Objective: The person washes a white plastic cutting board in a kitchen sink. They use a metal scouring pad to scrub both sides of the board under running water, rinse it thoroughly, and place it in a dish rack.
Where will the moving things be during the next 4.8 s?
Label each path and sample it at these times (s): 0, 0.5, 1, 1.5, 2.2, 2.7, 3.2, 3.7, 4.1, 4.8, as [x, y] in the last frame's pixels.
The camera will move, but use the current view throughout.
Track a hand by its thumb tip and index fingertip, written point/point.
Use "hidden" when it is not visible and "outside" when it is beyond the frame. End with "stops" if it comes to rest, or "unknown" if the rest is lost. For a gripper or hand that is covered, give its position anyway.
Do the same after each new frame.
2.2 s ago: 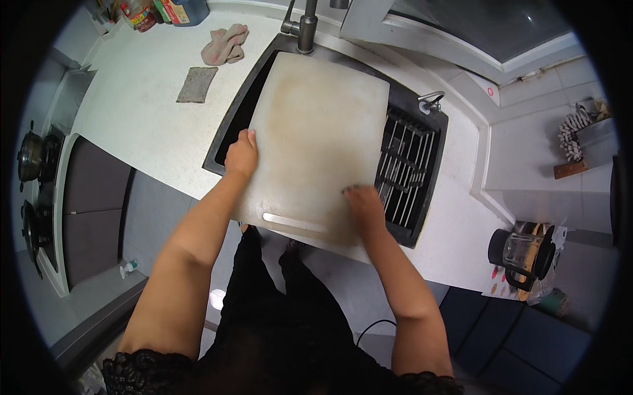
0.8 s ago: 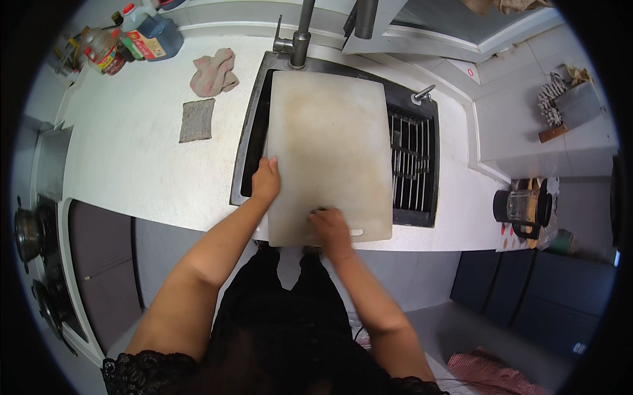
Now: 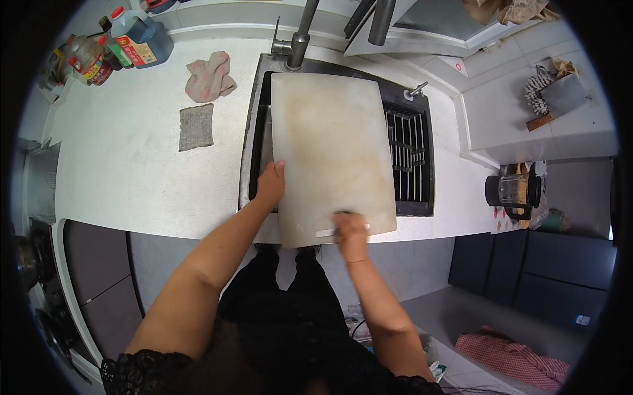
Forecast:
metal scouring pad: [344, 215] [316, 205] [292, 221] [291, 220] [287, 204] [293, 234] [312, 213] [369, 193] [380, 201] [382, 151]
left hand: [282, 161]/[278, 168] [281, 170]/[284, 172] [282, 176]/[288, 175] [282, 170]/[288, 172] [280, 170]/[287, 172] [279, 170]/[287, 172] [277, 172]/[285, 173] [271, 173]/[278, 176] [267, 175]/[273, 179] [264, 173]/[269, 179]
right hand: [342, 226]/[336, 217] [317, 216]/[309, 209] [293, 230]/[286, 224] [294, 228]/[288, 223] [288, 213]/[284, 208] [293, 251]/[287, 242] [316, 221]/[308, 214] [373, 198]/[368, 191] [385, 205]/[379, 198] [389, 157]/[383, 147]

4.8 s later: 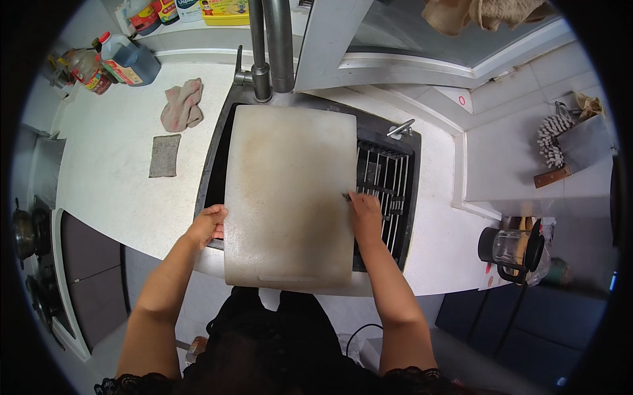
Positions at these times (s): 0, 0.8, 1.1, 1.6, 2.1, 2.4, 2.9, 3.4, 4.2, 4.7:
metal scouring pad: [350, 197] [353, 209] [351, 209] [351, 212] [358, 161] [356, 166] [349, 213] [350, 214] [336, 194] [310, 194]
left hand: [224, 207]/[230, 213] [230, 202]/[227, 212] [230, 202]/[227, 213] [230, 203]/[228, 213] [231, 202]/[228, 212] [231, 201]/[228, 213] [232, 202]/[228, 213] [231, 203]/[228, 213] [234, 204]/[226, 201] [237, 204]/[228, 200]
right hand: [358, 204]/[352, 194] [355, 213]/[351, 208] [356, 212]/[352, 208] [358, 211]/[353, 208] [360, 158]/[363, 152] [359, 162]/[357, 152] [350, 217]/[348, 209] [352, 216]/[352, 210] [341, 198]/[336, 194] [313, 197]/[309, 195]

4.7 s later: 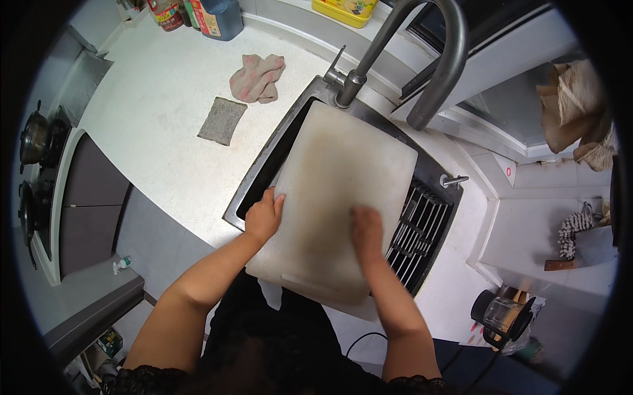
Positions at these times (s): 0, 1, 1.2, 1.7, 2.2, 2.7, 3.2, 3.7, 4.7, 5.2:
metal scouring pad: [356, 212] [390, 212] [393, 213] [398, 200] [404, 191] [403, 189] [402, 187] [386, 186] [393, 180] [392, 184]
left hand: [282, 196]/[272, 189] [289, 202]/[284, 180] stops
right hand: [358, 216]/[355, 212] [390, 217]/[389, 210] [394, 217]/[395, 210] [398, 204]/[397, 198] [402, 191]/[402, 187] [403, 191]/[403, 187] [401, 188]/[401, 185] [389, 189]/[386, 184] [391, 181]/[390, 178] [391, 189]/[390, 183]

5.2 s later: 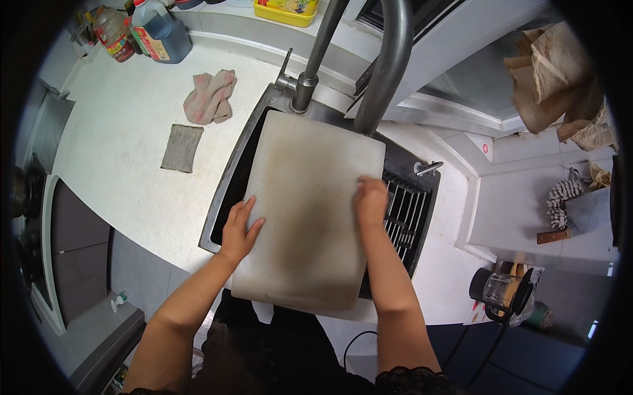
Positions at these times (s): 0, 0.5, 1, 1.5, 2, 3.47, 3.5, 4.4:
white plastic cutting board: [311, 205] [311, 208] [310, 210] [309, 209] [309, 210] [309, 211] [309, 211] [291, 236]
metal scouring pad: [363, 183] [334, 198] [333, 211] [355, 193] [306, 196] [337, 208] [326, 215] [372, 264]
left hand: [262, 220]/[252, 197] [262, 221]/[253, 197] [263, 220]/[253, 197] [263, 220]/[254, 197] [264, 221]/[255, 197] [266, 222]/[247, 193] [266, 222]/[246, 193] [236, 205]/[237, 209]
right hand: [363, 187]/[361, 182] [336, 203]/[332, 197] [333, 215]/[329, 211] [356, 195]/[354, 191] [307, 200]/[305, 198] [336, 211]/[333, 206] [327, 218]/[325, 213] [377, 252]/[371, 253]

